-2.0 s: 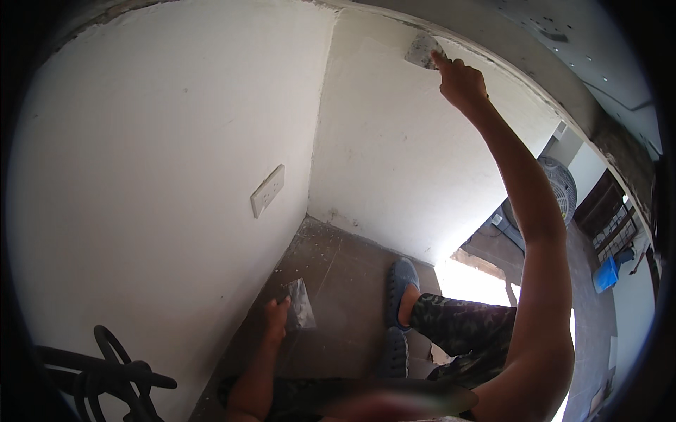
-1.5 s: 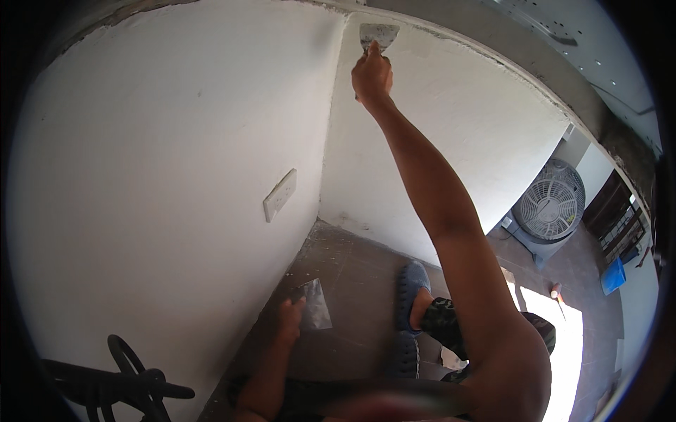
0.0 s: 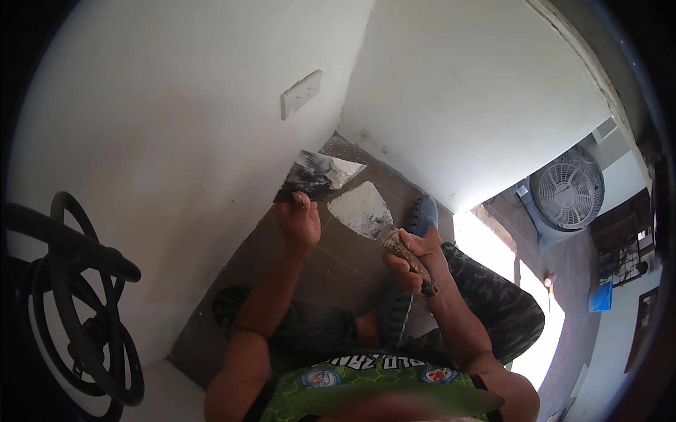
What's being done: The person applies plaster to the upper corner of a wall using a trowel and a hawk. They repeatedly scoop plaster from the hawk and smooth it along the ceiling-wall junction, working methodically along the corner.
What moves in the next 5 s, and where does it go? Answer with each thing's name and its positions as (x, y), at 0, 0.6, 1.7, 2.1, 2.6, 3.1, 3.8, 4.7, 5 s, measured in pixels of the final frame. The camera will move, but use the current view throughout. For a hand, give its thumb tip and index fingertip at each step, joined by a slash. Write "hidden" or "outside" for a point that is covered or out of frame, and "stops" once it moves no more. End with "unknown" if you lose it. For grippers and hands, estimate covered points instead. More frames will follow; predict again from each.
putty knife with worn handle: (367, 214) (478, 34) outside (476, 12) (499, 14) outside outside (464, 10) (522, 19)
rectangular metal plaster scraper: (319, 175) (316, 202) (300, 202) stops
left hand: (294, 196)/(299, 178) (305, 201)/(305, 203) (289, 200)/(289, 200) stops
right hand: (413, 229)/(400, 248) (466, 70)/(474, 52) (467, 11)/(485, 5) (465, 23)/(474, 18) (479, 23)/(492, 21) outside (441, 3)/outside (451, 23)/(459, 20) (499, 31)/(511, 26)

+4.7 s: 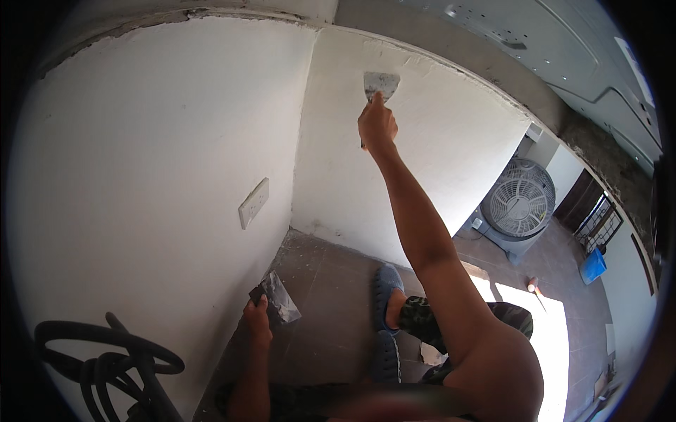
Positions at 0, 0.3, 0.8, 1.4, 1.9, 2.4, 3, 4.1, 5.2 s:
putty knife with worn handle: (380, 88) (431, 76) (446, 84) (356, 57) (420, 73) (445, 108) (391, 64) (389, 65) (366, 58)
right hand: (371, 104)/(377, 98) (413, 96)/(423, 86) (430, 102)/(438, 93) (382, 77)/(368, 61) (447, 97)/(430, 78) (463, 134)/(451, 111) (415, 91)/(401, 70) (409, 92)/(397, 70) (344, 86)/(366, 68)

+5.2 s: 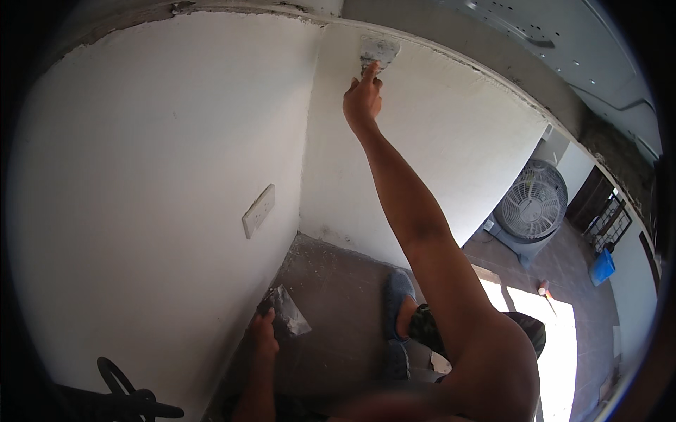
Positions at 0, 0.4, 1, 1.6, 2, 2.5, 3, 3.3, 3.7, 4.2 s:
putty knife with worn handle: (377, 55) (356, 55) (470, 92) (356, 300) (389, 300) (398, 324) (414, 270) (449, 188) (471, 93) (485, 106)
rectangular metal plaster scraper: (286, 311) (286, 310) (283, 312) (330, 288) (300, 279) (358, 319) (352, 340) (342, 333) (323, 324) (321, 326)
left hand: (270, 310)/(271, 306) (270, 309)/(270, 305) (268, 311)/(269, 306) (311, 283)/(322, 277) (279, 295)/(285, 280) (348, 333)/(356, 325) (328, 330)/(343, 325) (322, 327)/(334, 321) (308, 321)/(312, 313) (305, 322)/(310, 315)
right hand: (354, 84)/(377, 65) (369, 83)/(366, 60) (487, 118)/(481, 97) (394, 312)/(377, 294) (412, 318)/(402, 323) (440, 318)/(433, 341) (420, 295)/(407, 286) (438, 224)/(447, 197) (454, 123)/(468, 100) (469, 132)/(480, 112)

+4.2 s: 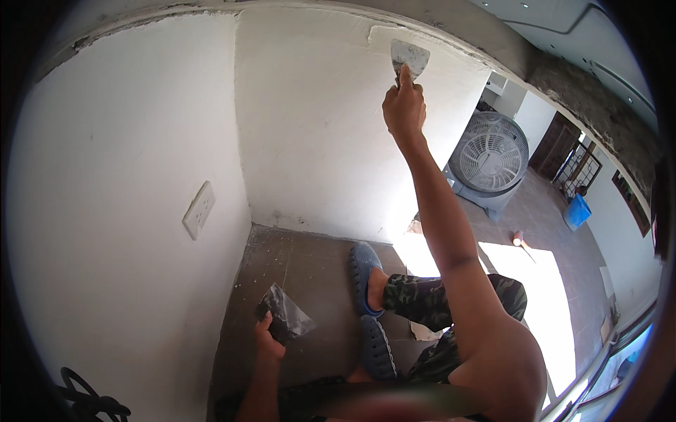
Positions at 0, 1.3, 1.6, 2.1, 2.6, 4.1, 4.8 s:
putty knife with worn handle: (408, 60) (376, 39) (379, 66) (401, 60) (424, 53) (390, 73) (455, 66)
right hand: (394, 90)/(403, 67) (362, 65)/(374, 47) (374, 86)/(381, 69) (391, 88)/(399, 69) (408, 81)/(420, 64) (387, 91)/(394, 74) (440, 87)/(450, 75)

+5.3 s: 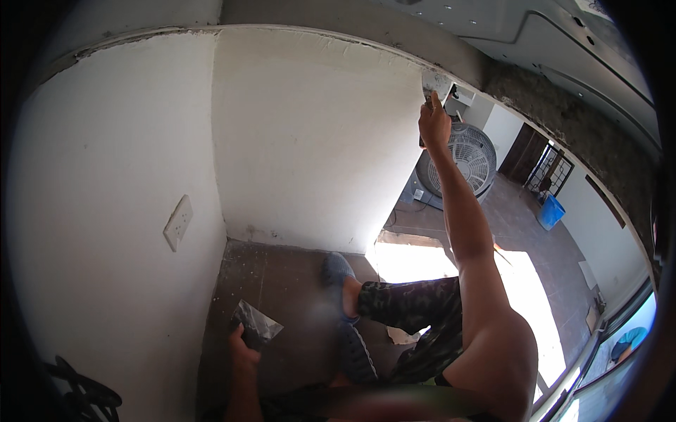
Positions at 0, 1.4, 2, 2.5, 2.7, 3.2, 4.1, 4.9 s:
putty knife with worn handle: (436, 87) (358, 66) (437, 95) (330, 259) (333, 270) (353, 275) (372, 63) (419, 80)
rectangular metal plaster scraper: (257, 325) (256, 328) (256, 325) (302, 260) (296, 275) (311, 285) (252, 325) (252, 331)
left hand: (240, 324)/(246, 317) (238, 330)/(245, 323) (239, 325)/(245, 318) (284, 260)/(289, 253) (282, 270)/(283, 259) (306, 293)/(306, 279) (248, 330)/(238, 323) (244, 333)/(238, 331)
right hand: (422, 109)/(432, 94) (375, 87)/(362, 68) (442, 117)/(439, 97) (362, 277)/(341, 257) (377, 281)/(351, 266) (390, 271)/(388, 295) (397, 82)/(384, 68) (439, 99)/(428, 84)

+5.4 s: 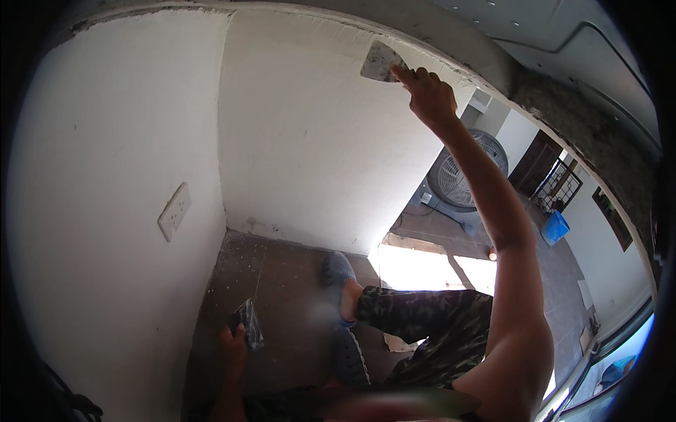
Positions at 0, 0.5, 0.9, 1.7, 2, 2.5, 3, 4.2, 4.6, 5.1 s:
putty knife with worn handle: (384, 63) (433, 77) (470, 102) (359, 266) (353, 296) (345, 288) (359, 292) (450, 93) (460, 92) (461, 96)
rectangular metal plaster scraper: (248, 324) (241, 326) (241, 327) (275, 272) (319, 299) (296, 297) (313, 307) (259, 321) stops
left hand: (240, 325)/(234, 323) (233, 327)/(225, 325) (231, 326)/(223, 328) (259, 284)/(259, 271) (305, 317)/(309, 300) (268, 291)/(276, 283) (305, 318)/(307, 302) (252, 327)/(249, 320) stops
right hand: (411, 87)/(398, 69) (452, 99)/(442, 82) (482, 128)/(475, 109) (383, 287)/(372, 280) (394, 293)/(368, 304) (375, 315)/(360, 294) (407, 291)/(381, 309) (474, 115)/(463, 99) (484, 115)/(472, 99) (483, 120)/(474, 104)

